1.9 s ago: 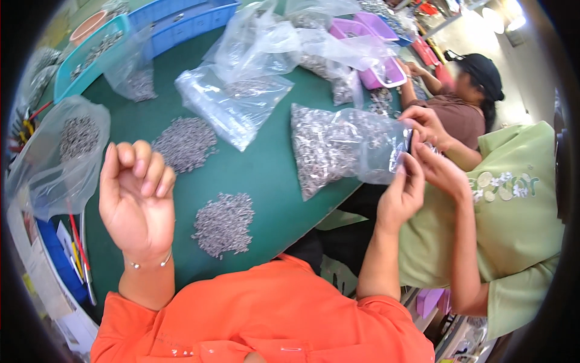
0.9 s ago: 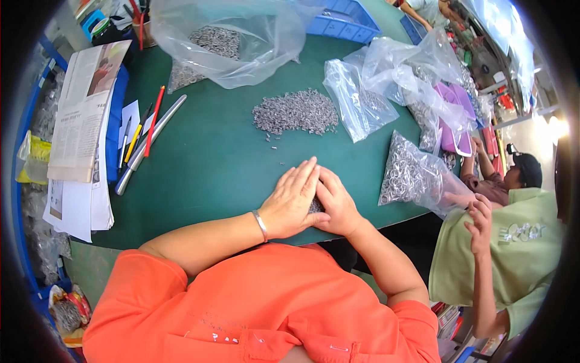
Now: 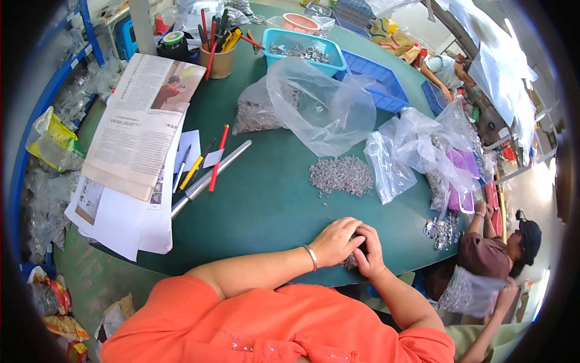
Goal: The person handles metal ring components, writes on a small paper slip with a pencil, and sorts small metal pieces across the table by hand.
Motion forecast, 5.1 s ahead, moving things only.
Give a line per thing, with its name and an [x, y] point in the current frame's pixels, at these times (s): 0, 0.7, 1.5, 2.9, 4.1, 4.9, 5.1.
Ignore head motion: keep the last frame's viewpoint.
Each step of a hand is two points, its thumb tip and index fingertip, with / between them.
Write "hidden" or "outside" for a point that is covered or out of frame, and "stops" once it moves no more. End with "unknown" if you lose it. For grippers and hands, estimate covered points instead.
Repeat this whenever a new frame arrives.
left hand: [360, 239]/[359, 222] [256, 203]/[259, 197] [283, 219]/[287, 216] [282, 222]/[284, 214] [295, 241]/[293, 235] [223, 234]/[222, 229] [225, 230]/[225, 223]
right hand: [352, 250]/[357, 230] [280, 130]/[278, 124] [264, 120]/[266, 111] [316, 208]/[302, 202] [327, 206]/[301, 200] [242, 186]/[230, 177] [226, 170]/[218, 163]

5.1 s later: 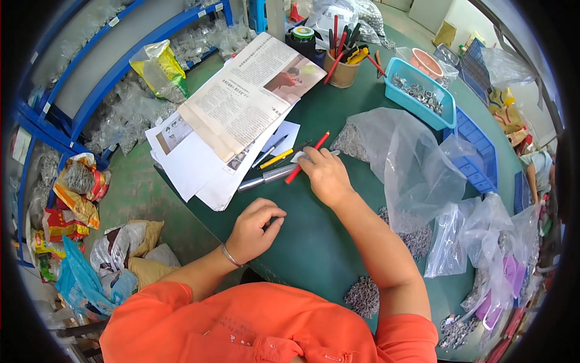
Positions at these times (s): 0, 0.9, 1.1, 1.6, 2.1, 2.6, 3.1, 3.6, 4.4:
red pencil: [307, 158] [372, 235] [364, 250] [344, 242] [345, 242] [340, 245] stops
small white paper slip: [299, 157] [311, 228] stops
left hand: [280, 219]/[283, 213] [291, 230]/[302, 226] [291, 244]/[302, 232] [295, 266]/[301, 239] stops
right hand: [309, 170]/[305, 160] [360, 231]/[367, 226] [348, 237]/[352, 232] [310, 226]/[320, 227] [315, 226]/[326, 231] stops

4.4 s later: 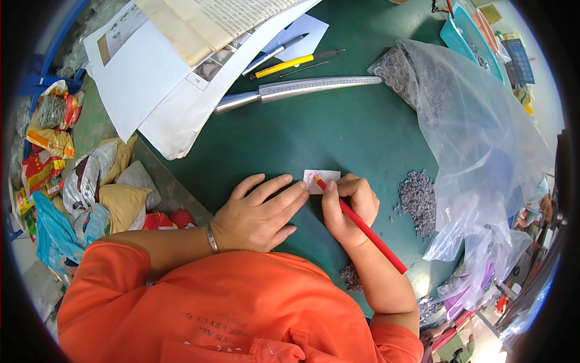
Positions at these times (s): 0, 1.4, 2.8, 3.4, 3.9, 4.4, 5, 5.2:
large clear bag of metal rings: [460, 111] [460, 111] [460, 111] [460, 111] [454, 132] [452, 41] [442, 29] [445, 23]
red pencil: [360, 224] [381, 258] [373, 250] [365, 254] [515, 252] [551, 143] [533, 141] [526, 132]
small white paper slip: [322, 181] [325, 185] [325, 186] [312, 192] [452, 171] [457, 112] [454, 71] [458, 65]
left hand: [291, 226]/[303, 196] [291, 222]/[304, 193] [294, 213]/[307, 176] [311, 184]/[322, 179] [379, 165]/[416, 103] [444, 32]/[439, 35] [434, 3]/[433, 8] outside
right hand: [329, 181]/[341, 195] [341, 189]/[352, 202] [340, 184]/[351, 179] [330, 190]/[341, 183] [511, 186]/[519, 198] [544, 103]/[547, 107] [523, 108]/[527, 108] [512, 103]/[516, 103]

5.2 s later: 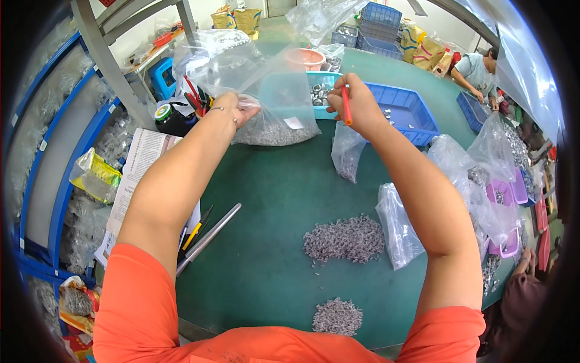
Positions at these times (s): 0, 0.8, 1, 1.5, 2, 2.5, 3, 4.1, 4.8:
large clear bag of metal rings: [270, 102] [254, 112] [254, 112] [254, 112] [254, 112] [241, 102] [249, 118] stops
red pencil: [346, 103] [229, 222] [199, 232] [185, 229] stops
small white paper slip: [294, 123] [280, 126] [280, 126] [280, 126] [280, 126] hidden hidden hidden hidden
tapered metal ring mandrel: [209, 236] [214, 231] [210, 240] [210, 226] [194, 232] stops
small pile of gray metal pieces: [337, 318] [337, 318] [337, 318] [337, 318] [337, 318] [337, 318] [337, 318] [323, 317] [334, 320]
left hand: [235, 94]/[244, 95] [214, 241]/[208, 225] [212, 280]/[195, 255] [211, 269]/[196, 247] [219, 270]/[212, 248] [268, 264]/[267, 249] [259, 261]/[260, 248] [312, 319]/[318, 306] [297, 306]/[300, 303]
right hand: [329, 99]/[336, 91] [249, 207]/[245, 205] [217, 212]/[213, 210] [214, 230]/[213, 228] [262, 158]/[278, 136] [268, 114]/[272, 118] [323, 108]/[320, 99] [319, 327]/[326, 303] [349, 303]/[351, 291]

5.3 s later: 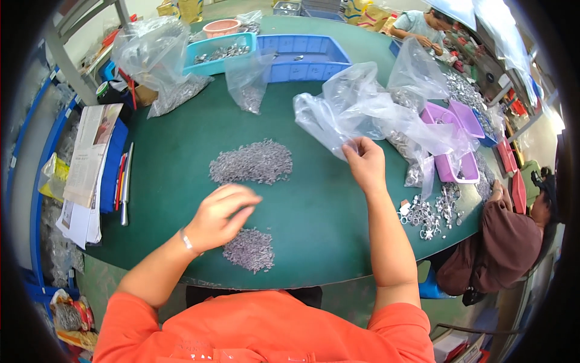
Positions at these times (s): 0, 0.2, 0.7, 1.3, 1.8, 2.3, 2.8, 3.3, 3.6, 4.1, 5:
small pile of gray metal pieces: [249, 250] [249, 250] [249, 250] [242, 256] [233, 245] [309, 194] [244, 247] [244, 247] [244, 247] [237, 271] [228, 308]
clear bag with small gray pieces: [328, 125] [327, 149] [348, 150] [333, 158] stops
left hand: [251, 208]/[258, 202] [310, 171]/[325, 160] [328, 161]/[365, 129] [236, 261]/[231, 239] [233, 259]/[228, 246] [230, 256]/[226, 243] [228, 259]/[227, 248] [226, 256]/[226, 246] [226, 255]/[223, 235] [258, 296]/[271, 300] [239, 291]/[240, 302]
right hand: [342, 149]/[346, 146] [347, 164]/[350, 165] [359, 189]/[361, 176] [248, 275]/[237, 227] [243, 242]/[243, 236] [332, 168]/[324, 170] [351, 121]/[346, 119] [339, 143]/[345, 141] [311, 219]/[308, 202] [238, 237]/[232, 230] [256, 216]/[253, 211]

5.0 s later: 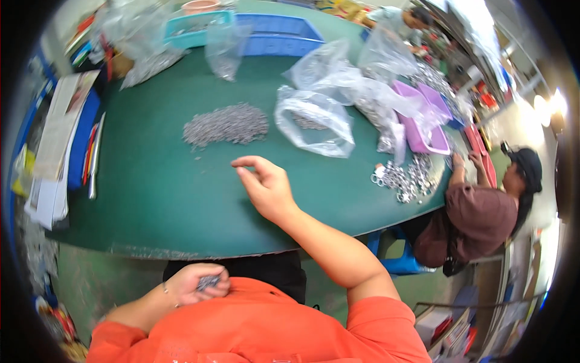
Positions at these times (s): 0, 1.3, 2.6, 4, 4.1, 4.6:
clear bag with small gray pieces: [314, 123] [325, 115] [288, 118] hidden hidden hidden
stack of newspaper and white sheets: [59, 143] [59, 143] [59, 143] [50, 91] [51, 87] [54, 80]
left hand: [218, 264]/[220, 276] [307, 107]/[306, 111] [75, 226]/[80, 229] [67, 142]/[54, 143] [68, 140]/[54, 140] [66, 144]/[51, 142]
right hand: [236, 174]/[232, 169] [220, 203]/[215, 194] [183, 189]/[173, 176] [54, 78]/[62, 72] [56, 76]/[64, 70] [60, 68]/[67, 64]

